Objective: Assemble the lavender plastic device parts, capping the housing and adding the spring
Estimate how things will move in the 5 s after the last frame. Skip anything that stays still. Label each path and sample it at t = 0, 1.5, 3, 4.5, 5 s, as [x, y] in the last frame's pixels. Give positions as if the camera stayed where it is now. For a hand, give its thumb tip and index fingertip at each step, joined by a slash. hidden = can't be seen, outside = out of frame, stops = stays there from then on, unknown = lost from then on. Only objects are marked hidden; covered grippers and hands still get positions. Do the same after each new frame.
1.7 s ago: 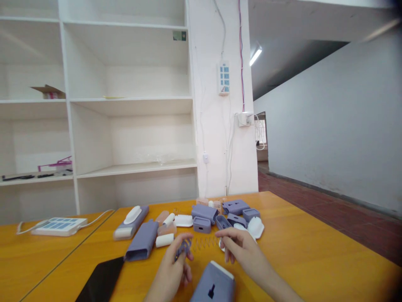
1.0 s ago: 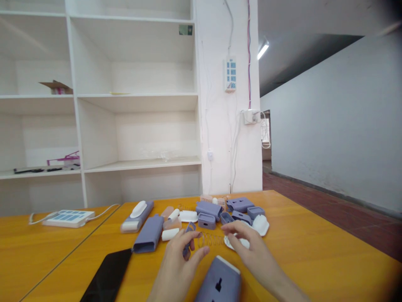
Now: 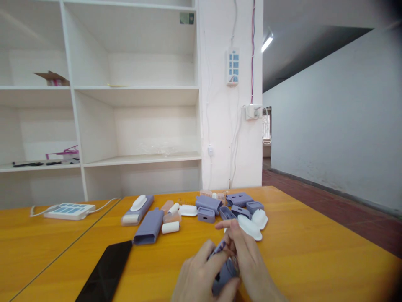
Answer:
small lavender plastic plate: [218, 250] [197, 238] [196, 237] [202, 237] [210, 238]
long metal coil spring: [234, 263] [225, 263] [223, 260] [216, 252] [219, 254]
left hand: [234, 282]/[235, 254] [210, 251]/[209, 246] [206, 249]/[208, 258] [201, 244]/[204, 221] [210, 248]/[210, 223]
right hand: [234, 226]/[218, 227] [214, 266]/[202, 234] [216, 260]/[206, 252] [216, 259]/[203, 239] [218, 255]/[206, 230]

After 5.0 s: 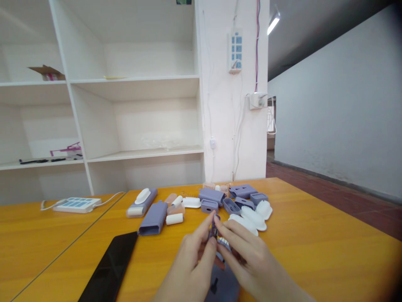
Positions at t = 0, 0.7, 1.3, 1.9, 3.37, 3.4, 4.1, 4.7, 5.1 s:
long metal coil spring: [224, 244] [220, 243] [221, 246] [223, 249] [242, 280] [242, 280] [234, 265] [236, 259] [237, 256]
left hand: [214, 238]/[214, 214] [215, 245]/[217, 215] [215, 246]/[222, 220] [217, 247]/[222, 222] [208, 234]/[213, 214] [208, 234]/[213, 214] [210, 242]/[217, 218] [214, 247]/[221, 219] [216, 249]/[223, 221]
right hand: [223, 245]/[210, 221] [224, 249]/[210, 225] [223, 250]/[210, 236] [222, 251]/[213, 244] [215, 236]/[219, 236] [215, 236]/[220, 235] [218, 238]/[221, 232] [220, 235]/[223, 234] [220, 234]/[225, 231]

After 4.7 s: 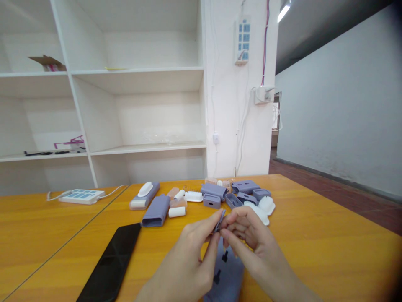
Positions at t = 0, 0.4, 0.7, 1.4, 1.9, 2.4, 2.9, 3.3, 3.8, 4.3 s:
small lavender plastic plate: [219, 224] [221, 225] [221, 224] [222, 222] [210, 221] [216, 237] [220, 237] [220, 230] [220, 233] [219, 234]
long metal coil spring: [241, 252] [242, 249] [243, 246] [243, 247] [245, 274] [235, 279] [259, 265] [248, 236] [262, 232] [255, 276]
left hand: [218, 239]/[225, 212] [220, 242]/[227, 214] [220, 240]/[228, 215] [220, 238]/[228, 217] [207, 228]/[221, 219] [215, 244]/[228, 235] [220, 237]/[227, 234] [223, 230]/[233, 226] [227, 231]/[231, 235] [226, 238]/[236, 237]
right hand: [225, 228]/[228, 227] [225, 227]/[230, 225] [224, 229]/[224, 222] [222, 233]/[221, 230] [231, 212]/[230, 219] [224, 233]/[218, 231] [224, 236]/[216, 227] [226, 227]/[222, 219] [226, 226]/[223, 223] [226, 230]/[225, 228]

